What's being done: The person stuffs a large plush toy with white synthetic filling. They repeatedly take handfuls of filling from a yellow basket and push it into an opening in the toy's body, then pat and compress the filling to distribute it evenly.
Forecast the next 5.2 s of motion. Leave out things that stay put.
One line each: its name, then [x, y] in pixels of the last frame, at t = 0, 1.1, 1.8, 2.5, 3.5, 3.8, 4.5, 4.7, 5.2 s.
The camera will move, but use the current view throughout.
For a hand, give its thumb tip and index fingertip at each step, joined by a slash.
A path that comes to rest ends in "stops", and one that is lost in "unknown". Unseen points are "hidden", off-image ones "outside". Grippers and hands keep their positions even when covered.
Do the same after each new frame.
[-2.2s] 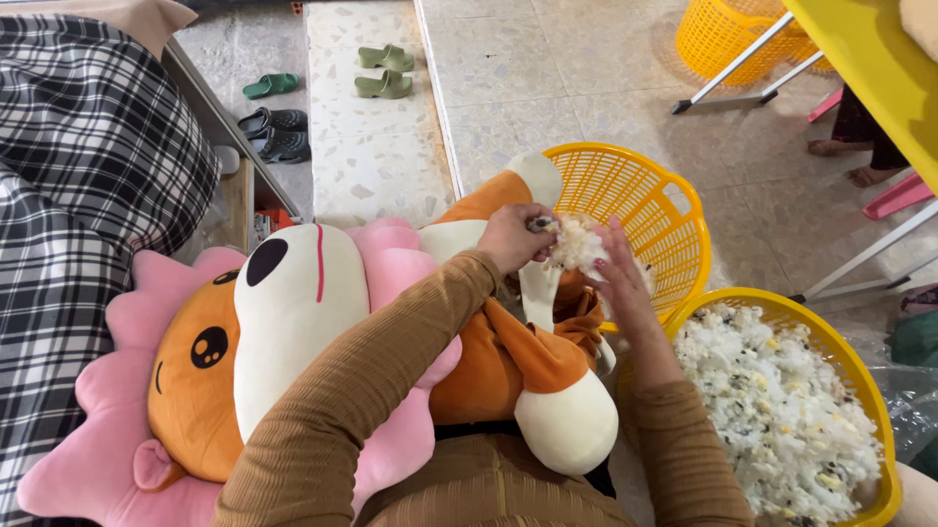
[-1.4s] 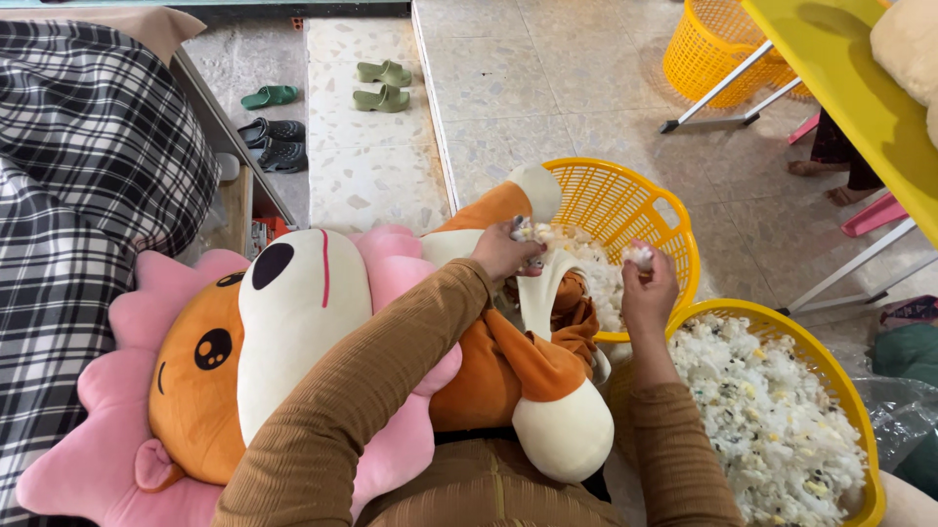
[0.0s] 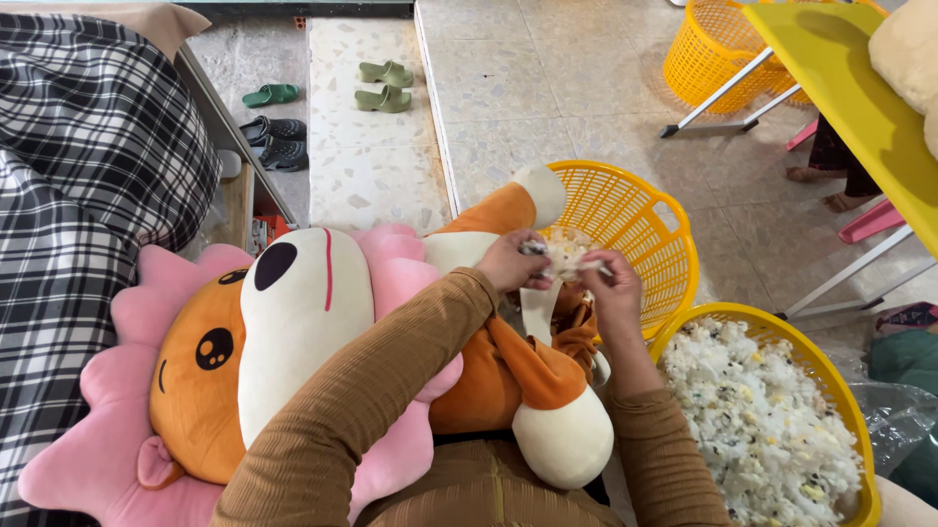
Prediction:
clump of white filling: [566, 259] [537, 258] [577, 260] [559, 255] hidden hidden hidden hidden hidden
clump of white filling: hidden hidden hidden hidden hidden hidden [515, 307] [563, 293] [649, 250]
left hand: [548, 262]/[545, 248] [544, 259]/[537, 254] [540, 251]/[537, 244] [539, 255]/[540, 244] [513, 282]/[510, 277] [498, 288]/[497, 276] [491, 278]/[489, 277] [527, 263]/[527, 264] [625, 260]/[640, 241]
right hand: [583, 269]/[587, 260] [544, 293]/[538, 248] [618, 262]/[619, 251] [561, 274]/[574, 228] [524, 312]/[517, 294] [485, 337]/[480, 313] [531, 305]/[526, 301] [566, 295]/[566, 290] [634, 280]/[656, 252]

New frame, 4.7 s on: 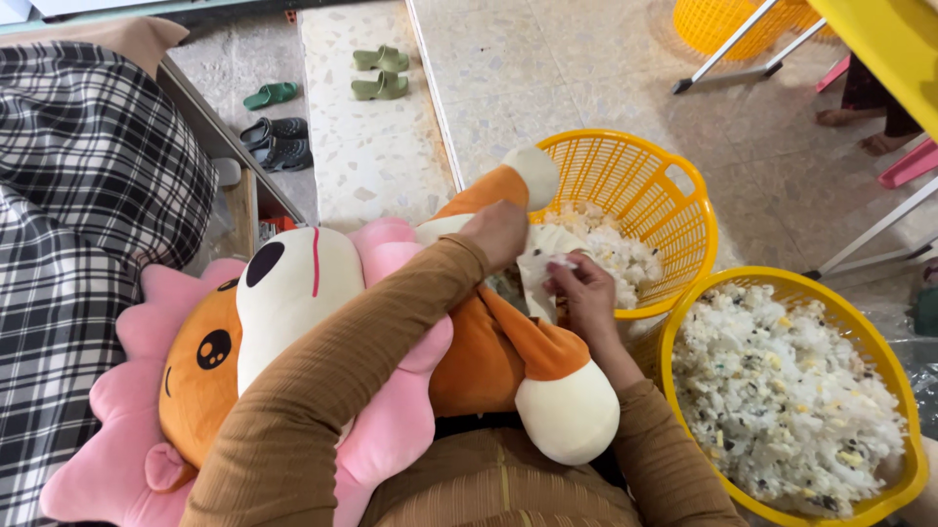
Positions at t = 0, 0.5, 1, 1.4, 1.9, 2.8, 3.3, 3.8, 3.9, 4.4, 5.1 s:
orange plush lion with pink mane: [349, 347] [336, 345] [336, 345] [349, 350] [348, 344] [327, 345] [327, 345] [342, 343] stops
clump of white filling: [554, 265] [642, 211] hidden hidden hidden hidden hidden hidden hidden hidden hidden
clump of white filling: hidden hidden hidden hidden [499, 268] [562, 199] hidden hidden hidden hidden hidden
left hand: [513, 237]/[514, 238] [617, 224]/[632, 203] [554, 236]/[579, 212] [502, 235]/[507, 225] [517, 223]/[513, 221] [546, 195]/[548, 187] [585, 241]/[589, 193] [512, 255]/[506, 242] [494, 266]/[487, 253] [472, 289]/[468, 273] [477, 276]/[477, 266]
right hand: [557, 267]/[557, 261] [628, 244]/[649, 213] [579, 250]/[576, 232] [485, 276]/[474, 258] [508, 273]/[502, 258] [622, 232]/[633, 228] [612, 244]/[641, 203] [524, 272]/[519, 259] [498, 287]/[490, 269] [478, 328]/[464, 314] [544, 271]/[539, 263]

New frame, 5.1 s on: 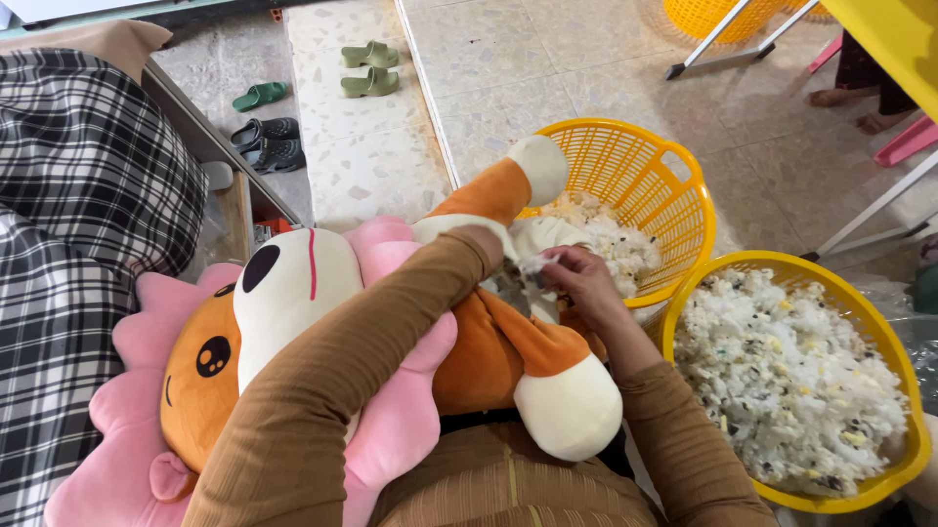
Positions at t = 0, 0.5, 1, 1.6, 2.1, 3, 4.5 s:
clump of white filling: [536, 266] [617, 220] hidden hidden hidden hidden hidden
clump of white filling: hidden hidden hidden hidden [507, 267] [576, 225] hidden
left hand: [481, 274]/[481, 263] [590, 226]/[605, 211] [562, 238]/[590, 214] [481, 239]/[480, 240] [484, 265]/[490, 255] [554, 223]/[552, 219] [524, 218]/[518, 207]
right hand: [548, 267]/[542, 258] [621, 241]/[633, 215] [605, 249]/[613, 212] [467, 284]/[463, 269] [519, 273]/[517, 264] [593, 233]/[598, 223] [540, 271]/[527, 262]

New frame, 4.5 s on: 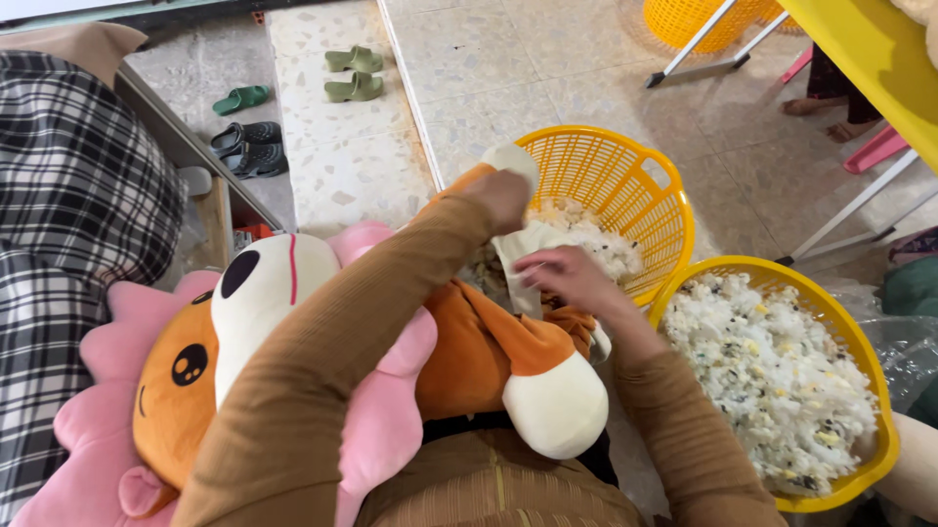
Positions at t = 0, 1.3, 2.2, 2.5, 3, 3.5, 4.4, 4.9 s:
clump of white filling: hidden [531, 270] [517, 208] [632, 196] hidden hidden hidden hidden
left hand: [516, 222]/[510, 211] [522, 285]/[518, 266] [521, 219]/[525, 210] [585, 221]/[616, 186] [535, 248]/[552, 216] [476, 262]/[485, 252] [516, 248]/[513, 240] [519, 249]/[519, 239]
right hand: [531, 275]/[519, 266] [525, 288]/[532, 258] [603, 251]/[604, 246] [614, 245]/[627, 204] [577, 261]/[578, 236] [466, 333]/[456, 319] [525, 269]/[532, 249] [523, 261]/[521, 249]

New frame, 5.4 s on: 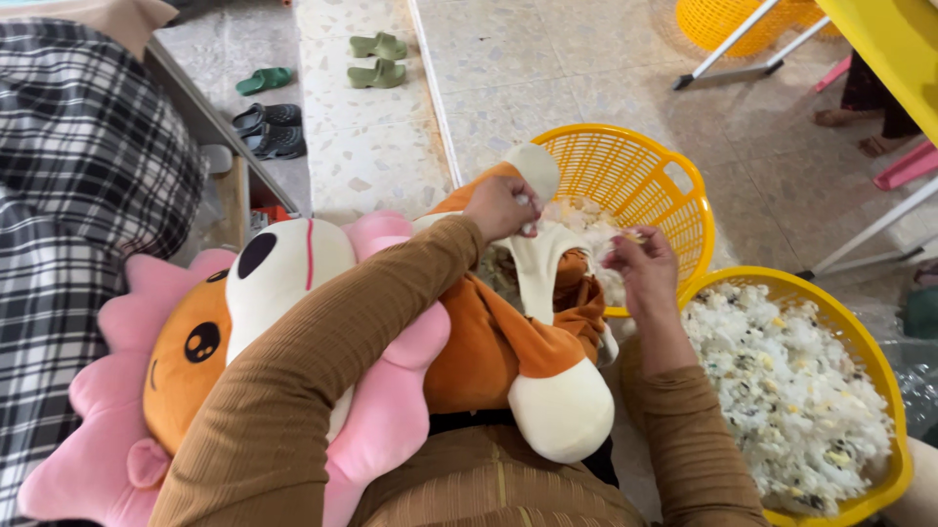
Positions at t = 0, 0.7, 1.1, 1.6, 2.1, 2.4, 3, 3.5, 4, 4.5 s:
clump of white filling: hidden hidden hidden hidden [525, 259] [543, 241] [578, 197] [584, 204] [558, 182] [576, 211]
left hand: [536, 213]/[536, 210] [578, 237]/[599, 201] [502, 259]/[499, 252] [501, 263]/[499, 259] [508, 259]/[520, 246] [534, 251]/[538, 242] [576, 208]/[568, 181] [580, 213]/[578, 196] [561, 195]/[553, 184] [573, 223]/[568, 204]
right hand: [620, 240]/[630, 231] [627, 249]/[634, 209] [482, 308]/[469, 291] [481, 297]/[473, 295] [541, 271]/[540, 259] [557, 263]/[556, 249] [605, 244]/[612, 208] [598, 223]/[601, 204] [619, 223]/[633, 196] [588, 228]/[591, 215]

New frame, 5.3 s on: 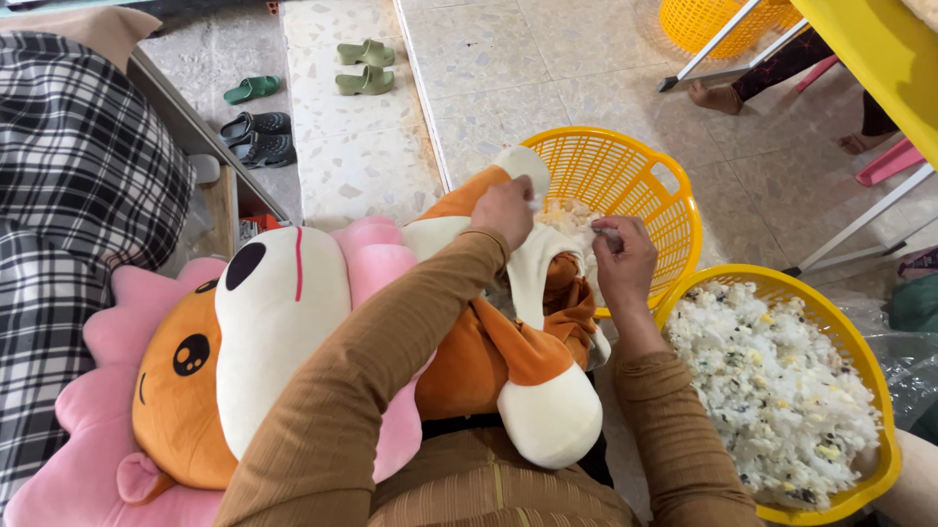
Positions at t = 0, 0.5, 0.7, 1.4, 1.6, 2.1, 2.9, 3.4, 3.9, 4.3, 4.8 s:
clump of white filling: hidden hidden hidden hidden hidden [543, 240] [575, 204] hidden hidden hidden hidden
left hand: [525, 205]/[526, 199] [565, 241]/[586, 208] [529, 246]/[529, 235] [537, 208]/[531, 209] [536, 212]/[532, 211] [539, 248]/[538, 232] [558, 196]/[565, 189] [564, 241]/[591, 206] [487, 277]/[486, 270] [490, 281]/[490, 271] [510, 287]/[515, 255]
right hand: [600, 237]/[599, 224] [583, 259]/[591, 212] [568, 258]/[568, 235] [495, 304]/[488, 277] [493, 309]/[491, 280] [540, 270]/[544, 227] [638, 223]/[640, 220] [608, 254]/[619, 207] [480, 299]/[480, 288] [480, 297]/[482, 284] [528, 293]/[537, 240]

